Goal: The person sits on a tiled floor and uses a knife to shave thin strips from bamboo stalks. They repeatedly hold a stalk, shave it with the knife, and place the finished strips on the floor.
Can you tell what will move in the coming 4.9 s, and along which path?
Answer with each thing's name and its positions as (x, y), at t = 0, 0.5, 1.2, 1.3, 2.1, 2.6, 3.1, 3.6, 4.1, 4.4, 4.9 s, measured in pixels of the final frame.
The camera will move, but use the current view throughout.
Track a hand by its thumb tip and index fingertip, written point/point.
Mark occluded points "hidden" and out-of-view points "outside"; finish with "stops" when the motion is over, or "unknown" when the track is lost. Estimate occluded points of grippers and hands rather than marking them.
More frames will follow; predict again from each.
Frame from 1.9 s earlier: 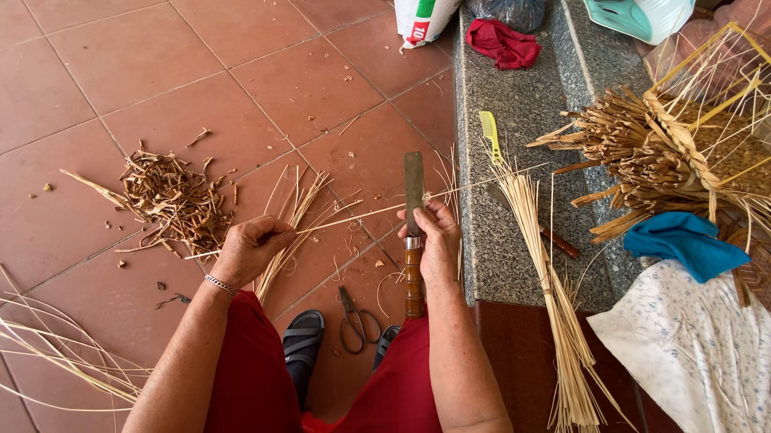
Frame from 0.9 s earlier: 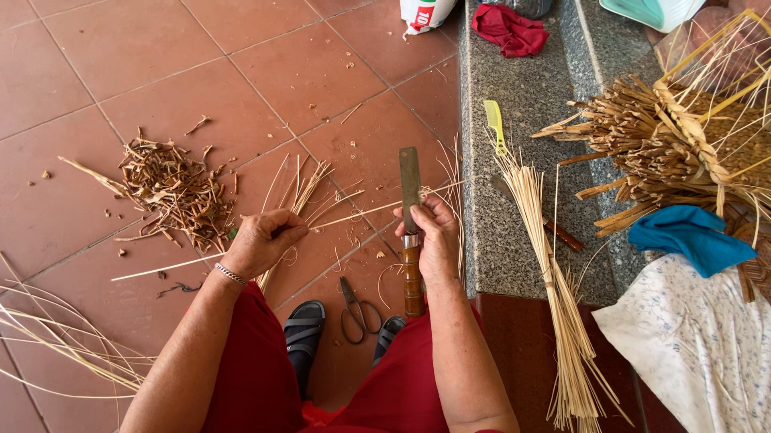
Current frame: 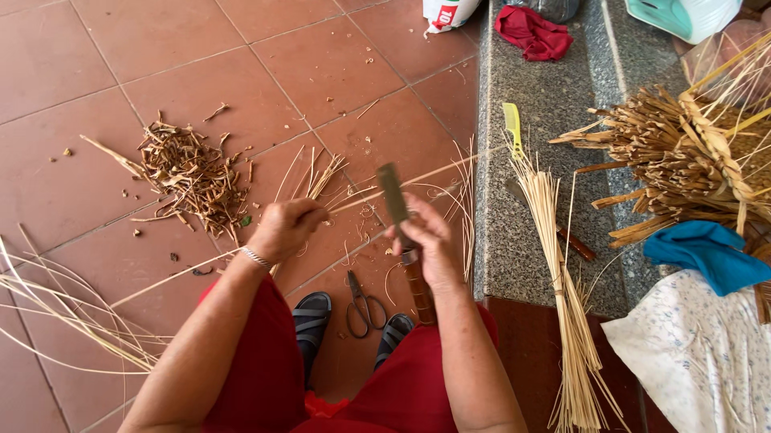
wooden-handled knife: (406, 245) (473, 229) (376, 255) (378, 256) (406, 245) (417, 241) (396, 247) (422, 241) (394, 249) (395, 246) (427, 238)
thin bamboo strip: (304, 221) (462, 200) (439, 197) (441, 194) (458, 197) (462, 201) (385, 222) (366, 225) (321, 237) (303, 241) (271, 248)
left hand: (323, 217)/(324, 213) (305, 232)/(308, 226) (354, 234)/(356, 229) (355, 235)/(356, 231) (340, 240)/(342, 236) (329, 237)/(332, 230) (341, 237)/(341, 233) (322, 237)/(323, 232) (338, 238)/(341, 230) (343, 236)/(344, 231) (319, 240)/(322, 232)
right hand: (405, 223)/(402, 202) (485, 204)/(487, 194) (371, 232)/(368, 225) (373, 232)/(370, 227) (405, 219)/(403, 217) (418, 216)/(417, 214) (396, 222)/(393, 216) (426, 217)/(424, 213) (395, 225)/(393, 225) (394, 221)/(393, 219) (430, 214)/(428, 211)

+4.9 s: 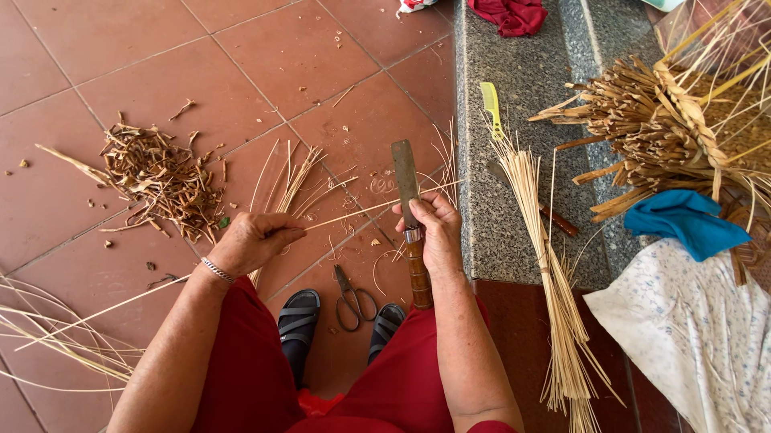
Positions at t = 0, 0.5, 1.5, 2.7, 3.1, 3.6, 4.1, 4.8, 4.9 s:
wooden-handled knife: (412, 225) (464, 222) (396, 230) (375, 241) (392, 233) (405, 226) (399, 231) (428, 224) (437, 224)
thin bamboo strip: (247, 249) (222, 251) (164, 171) (395, 199) (371, 209) (349, 211) (301, 231) (274, 232) (264, 235)
left hand: (299, 236)/(302, 227) (280, 234)/(282, 229) (287, 176)/(301, 174) (348, 218)/(344, 214) (322, 223)/(319, 221) (311, 222)/(309, 218) (326, 227)/(325, 224) (302, 230)/(303, 224) (297, 231)/(296, 228)
right hand: (414, 200)/(411, 197) (478, 195)/(475, 192) (400, 203)/(395, 195) (370, 216)/(365, 209) (391, 208)/(387, 205) (406, 200)/(403, 200) (396, 207)/(393, 205) (432, 199)/(429, 199) (442, 200)/(439, 198)

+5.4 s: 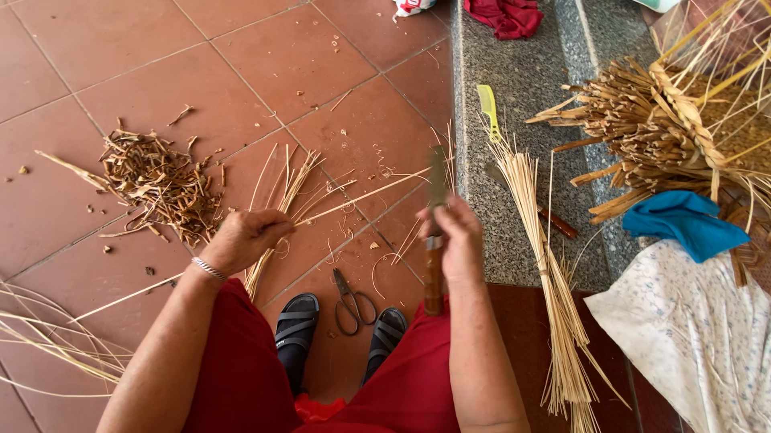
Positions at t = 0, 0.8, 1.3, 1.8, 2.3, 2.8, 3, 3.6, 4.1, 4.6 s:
wooden-handled knife: (435, 232) (395, 238) (428, 231) (441, 229) (458, 222) (435, 198) (433, 192) (412, 194) (409, 194) (418, 207)
thin bamboo strip: (255, 239) (313, 231) (288, 236) (259, 240) (194, 236) (69, 336) (6, 379) hidden hidden hidden
left hand: (288, 228)/(291, 225) (318, 235)/(319, 232) (297, 236)/(301, 230) (280, 238)/(283, 233) (228, 216)/(227, 206) (71, 325)/(68, 316) outside (182, 309)/(186, 306) (223, 282)/(224, 277) (218, 285)/(220, 286)
right hand: (440, 208)/(439, 194) (392, 214)/(387, 210) (431, 207)/(428, 206) (445, 205)/(442, 204) (468, 195)/(466, 186) (436, 177)/(430, 174) (434, 174)/(429, 171) (408, 173)/(404, 168) (404, 169)/(405, 161) (415, 182)/(413, 171)

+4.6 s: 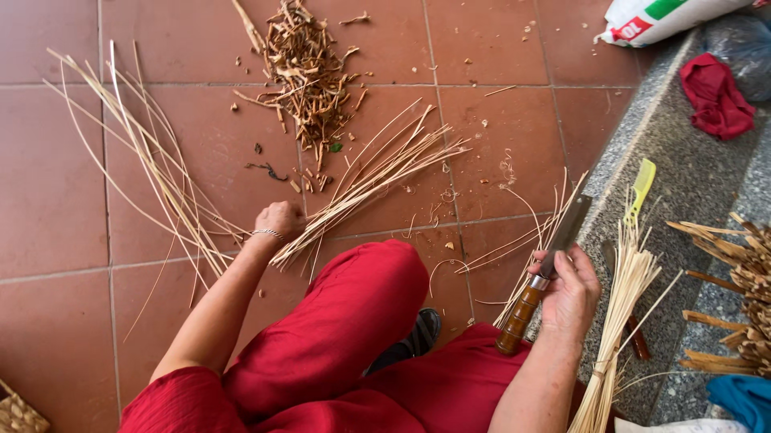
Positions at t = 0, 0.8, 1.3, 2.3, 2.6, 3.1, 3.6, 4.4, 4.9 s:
wooden-handled knife: (543, 275) (502, 308) (506, 312) (540, 309) (533, 303) (526, 293) (510, 298) (541, 308) (526, 303)
wider flat bamboo strip: hidden (616, 260) (607, 270) (616, 297) (604, 293) (606, 302) (540, 270) (503, 260) (433, 243)
left hand: (302, 214)/(301, 215) (482, 260)/(481, 256) (478, 267)/(477, 264) (428, 248)/(423, 247) (421, 226)/(421, 217) (447, 239)/(473, 190) (484, 262)/(480, 257) (440, 243)/(439, 236) (447, 253)/(455, 231)
right hand: (559, 253)/(562, 238) (513, 282)/(512, 259) (514, 287)/(512, 274) (558, 286)/(555, 280) (554, 280)/(554, 274) (551, 270)/(546, 267) (527, 274)/(525, 269) (562, 285)/(561, 281) (545, 279)/(545, 277)

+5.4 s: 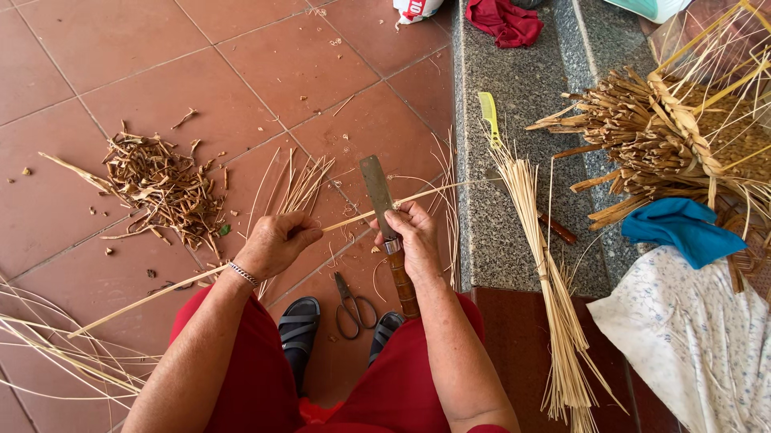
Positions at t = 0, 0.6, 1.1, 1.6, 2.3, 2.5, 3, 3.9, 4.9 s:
wooden-handled knife: (390, 238) (428, 230) (459, 226) (362, 254) (391, 241) (404, 239) (437, 233) (417, 225) (365, 246)
wider flat bamboo strip: (277, 244) (237, 252) (227, 249) (338, 225) (331, 228) (317, 233) (280, 237) (380, 200) (370, 195)
left hand: (318, 235)/(313, 231) (286, 238)/(282, 236) (277, 225)/(278, 221) (332, 230)/(336, 226) (317, 237)/(318, 236) (302, 242)/(302, 241) (263, 245)/(267, 244) (305, 229)/(308, 229) (329, 225)/(332, 224)
right hand: (388, 212)/(388, 209) (431, 204)/(432, 202) (470, 201)/(469, 199) (355, 229)/(352, 224) (389, 216)/(388, 214) (405, 213)/(404, 210) (442, 207)/(443, 202) (419, 200)/(416, 193) (356, 221)/(353, 215)

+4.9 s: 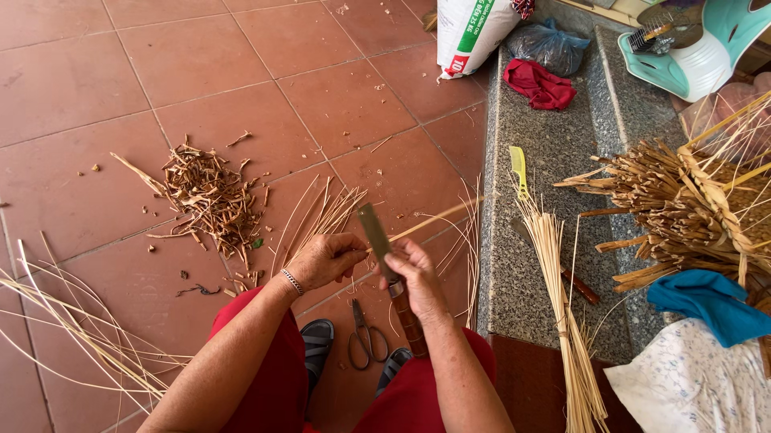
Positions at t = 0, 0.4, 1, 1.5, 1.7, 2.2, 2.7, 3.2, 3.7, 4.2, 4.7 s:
wooden-handled knife: (393, 280) (411, 273) (383, 285) (380, 288) (389, 285) (410, 275) (405, 274) (420, 269) (398, 274) (420, 271) (394, 279)
wider flat bamboo strip: (404, 233) (408, 236) (405, 239) (412, 232) (399, 238) (468, 216) (417, 234) (448, 228) (394, 242) (358, 249) (351, 258)
left hand: (362, 256)/(364, 256) (352, 258)/(351, 261) (362, 259)/(367, 254) (362, 258)/(363, 253) (362, 262)/(362, 257) (348, 266)/(349, 260) (355, 263)/(354, 262) (335, 254)/(336, 248) (352, 257)/(352, 253) (323, 257)/(323, 250) (353, 261)/(354, 257)
right hand: (387, 256)/(385, 250) (409, 246)/(407, 242) (379, 261)/(375, 250) (375, 260)/(373, 251) (382, 256)/(381, 252) (408, 248)/(407, 244) (404, 246)/(404, 244) (422, 242)/(423, 239) (397, 246)/(397, 243) (427, 245)/(428, 241) (394, 253)/(395, 249)

